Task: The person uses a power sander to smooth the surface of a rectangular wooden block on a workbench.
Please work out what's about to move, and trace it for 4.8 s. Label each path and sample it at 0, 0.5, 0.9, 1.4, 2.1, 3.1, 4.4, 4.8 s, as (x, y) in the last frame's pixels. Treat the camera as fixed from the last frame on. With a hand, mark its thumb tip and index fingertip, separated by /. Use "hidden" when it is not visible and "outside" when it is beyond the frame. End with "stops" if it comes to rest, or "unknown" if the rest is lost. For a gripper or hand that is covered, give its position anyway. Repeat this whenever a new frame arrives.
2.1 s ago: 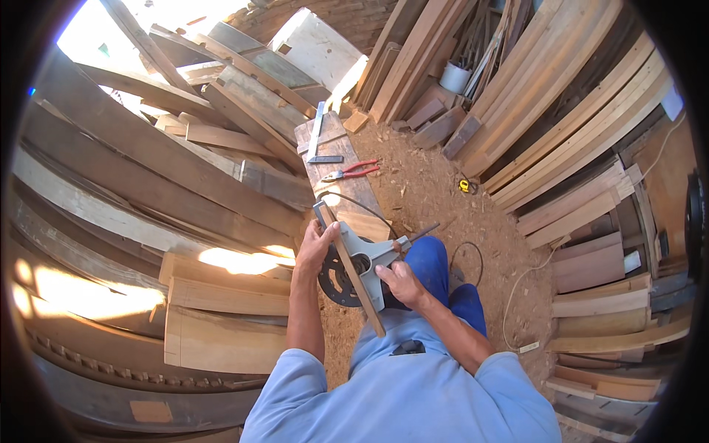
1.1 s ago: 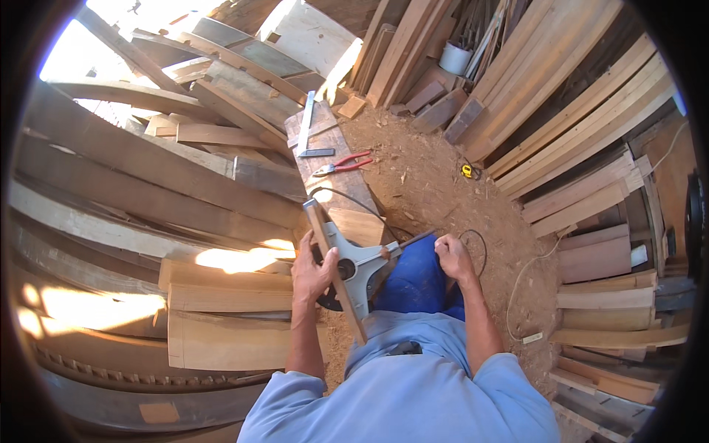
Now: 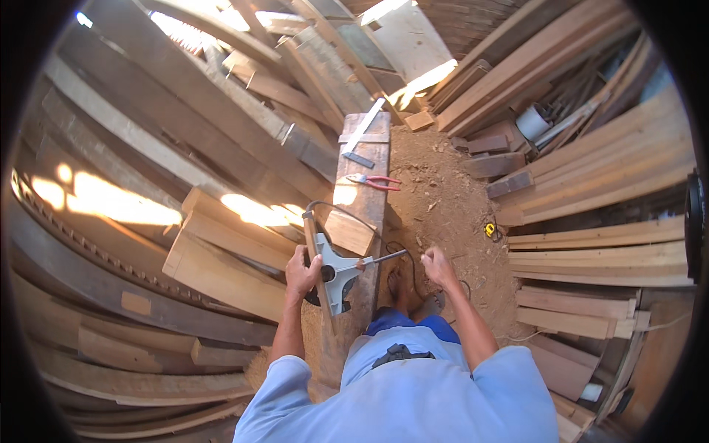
rectangular wooden block: (349, 231) (349, 231) (346, 228) (344, 238) (441, 205) (493, 243) stops
red-handled pliers: (371, 181) (371, 181) (371, 181) (371, 181) (371, 181) (367, 181) (391, 167) (346, 161)
left hand: (320, 257)/(310, 252) (324, 260)/(313, 251) (325, 262)/(315, 250) (323, 265)/(313, 251) (322, 265)/(313, 255) (325, 265)/(316, 261) stops
right hand: (422, 256)/(427, 254) (378, 229)/(381, 215) (367, 228)/(372, 214) (358, 244)/(365, 240) (450, 212)/(459, 213) (381, 192)/(385, 185) (402, 192)/(407, 182) (365, 168)/(367, 160)

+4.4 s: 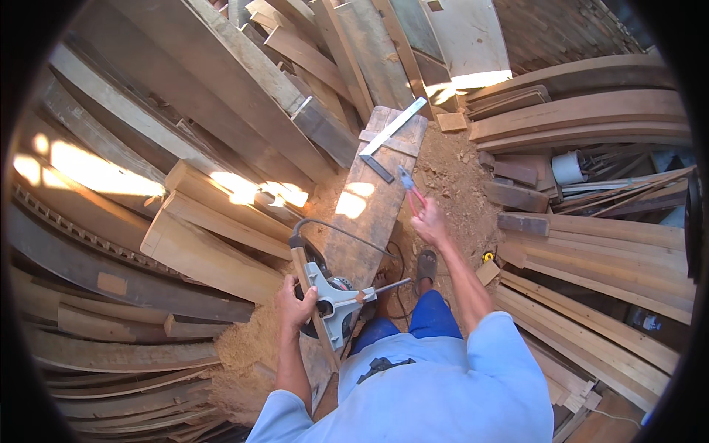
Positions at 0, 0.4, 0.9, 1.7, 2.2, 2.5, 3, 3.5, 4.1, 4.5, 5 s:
electric router with wooden guide fence: (326, 303) (326, 308) (329, 303) (330, 305) (341, 291) (349, 291) (332, 286) (357, 262) (354, 281) (351, 293) (420, 332)
red-handled pliers: (411, 188) (362, 161) (370, 166) (405, 191) (429, 217) (441, 229) (456, 247) stops
metal try square: (383, 135) (383, 135) (464, 203) (400, 177) (461, 261) (466, 255) (426, 229) stops
left hand: (313, 289)/(304, 280) (316, 292)/(304, 282) (317, 287)/(307, 276) (324, 288)/(315, 268) (346, 283)/(345, 256) (355, 291)/(362, 263) (345, 302)/(364, 280) (386, 312)/(392, 274) (321, 253)/(311, 241) (328, 263)/(325, 259) (391, 291)/(397, 294)
right hand: (415, 218)/(424, 206) (381, 174)/(386, 165) (434, 232)/(442, 229) (405, 220)/(409, 216) (451, 283)/(455, 281) (458, 266)/(467, 263) (377, 284)/(377, 289) (397, 289)/(396, 293) (376, 309)/(377, 304) (370, 317)/(368, 314) (428, 367)/(421, 360)

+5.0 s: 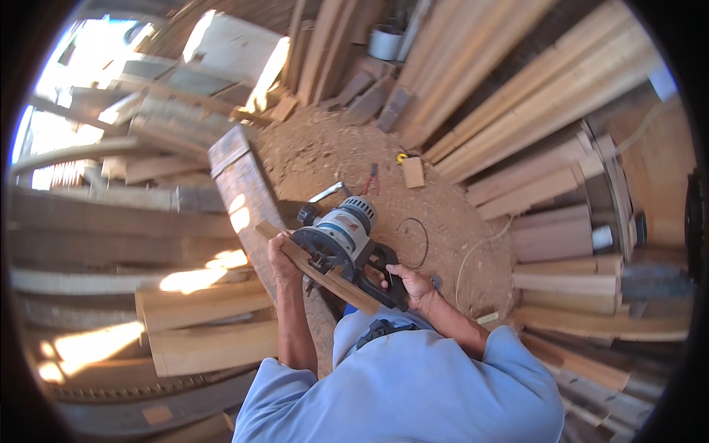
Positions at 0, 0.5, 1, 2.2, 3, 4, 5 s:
electric router with wooden guide fence: (341, 244) (469, 248) (479, 299) (474, 354) (458, 356) stops
black power cord with plug: (419, 233) (419, 233) (378, 242) (344, 235) (383, 235) (408, 284) (430, 277)
left hand: (280, 235)/(289, 234) (404, 274)/(402, 300) (406, 207)/(418, 217) (391, 186)/(396, 189) (456, 243)/(452, 244) (462, 328)/(459, 326) (458, 329)/(456, 331)
right hand: (389, 265)/(380, 266) (479, 261)/(473, 265) (490, 318)/(489, 318) (485, 373)/(484, 371) (464, 373)/(465, 370) (483, 312)/(477, 308) (496, 313)/(490, 305)

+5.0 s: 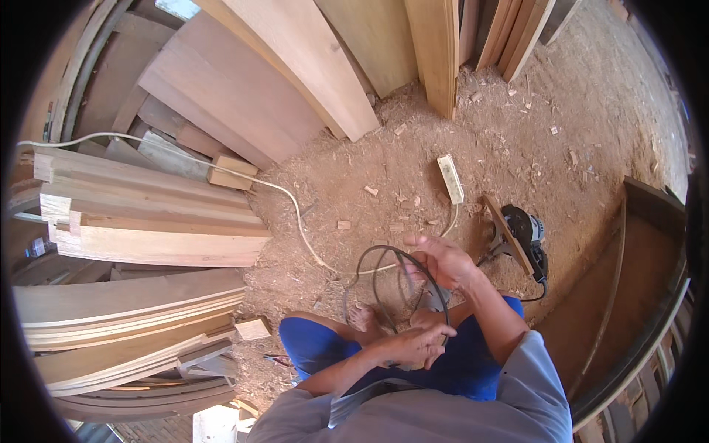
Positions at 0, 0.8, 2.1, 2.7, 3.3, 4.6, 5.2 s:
white power strip: (451, 179) (451, 179) (451, 179) (447, 187) (371, 184) (393, 254) (374, 239)
black power cord with plug: (393, 260) (397, 249) (407, 243) (397, 223) (386, 190) (384, 244) (398, 233)
left hand: (442, 347)/(453, 332) (261, 224)/(268, 227) (361, 259)/(355, 259) (281, 202)/(280, 209) (182, 201)/(188, 201) (379, 279)/(363, 230) (336, 228)/(375, 227)
right hand: (422, 237)/(406, 247) (479, 270)/(473, 269) (551, 214)/(551, 206) (586, 219)/(583, 219) (611, 259)/(610, 249) (402, 223)/(401, 236) (410, 229)/(410, 212)

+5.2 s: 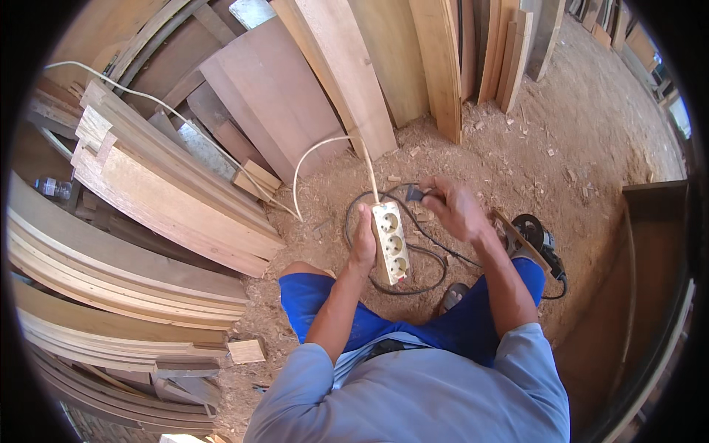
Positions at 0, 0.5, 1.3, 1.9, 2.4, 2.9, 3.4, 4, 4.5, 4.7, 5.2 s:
white power strip: (391, 241) (395, 223) (396, 224) (354, 249) (372, 247) (376, 245) (375, 245) (369, 245) stops
black power cord with plug: (415, 227) (411, 237) (417, 249) (397, 235) stops
left hand: (359, 205)/(395, 212) (360, 188)/(395, 197) (368, 184)/(399, 191) (370, 224)/(366, 227) (376, 243)/(366, 235) (374, 256)/(366, 246) (374, 258)/(366, 250) (368, 257)/(363, 250) stops
right hand: (430, 200)/(428, 187) (419, 232)/(422, 222) (408, 227)/(415, 226) (582, 254)/(584, 264) (549, 264)/(540, 266) (552, 268)/(546, 265) (546, 265)/(543, 265) (547, 264)/(544, 265) (548, 266)/(544, 266) (547, 265)/(544, 266) (549, 269)/(538, 260)

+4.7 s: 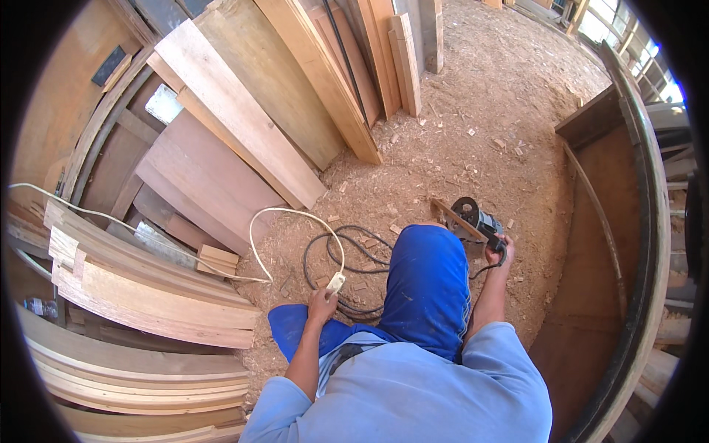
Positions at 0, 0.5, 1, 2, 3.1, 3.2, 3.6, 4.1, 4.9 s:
left hand: (336, 295)/(331, 292) (334, 295)/(329, 294) (318, 286)/(315, 284) (335, 298)/(328, 288) (337, 360)/(325, 342) (334, 377)/(323, 359) (298, 429)/(284, 415) outside outside
right hand: (507, 234)/(504, 236) (511, 236)/(497, 234) (543, 226)/(544, 223) (423, 390)/(372, 385) (418, 345)/(426, 342) (426, 348)/(433, 343) (381, 351)/(391, 341) (360, 339)/(370, 341) (329, 442)/(337, 438)

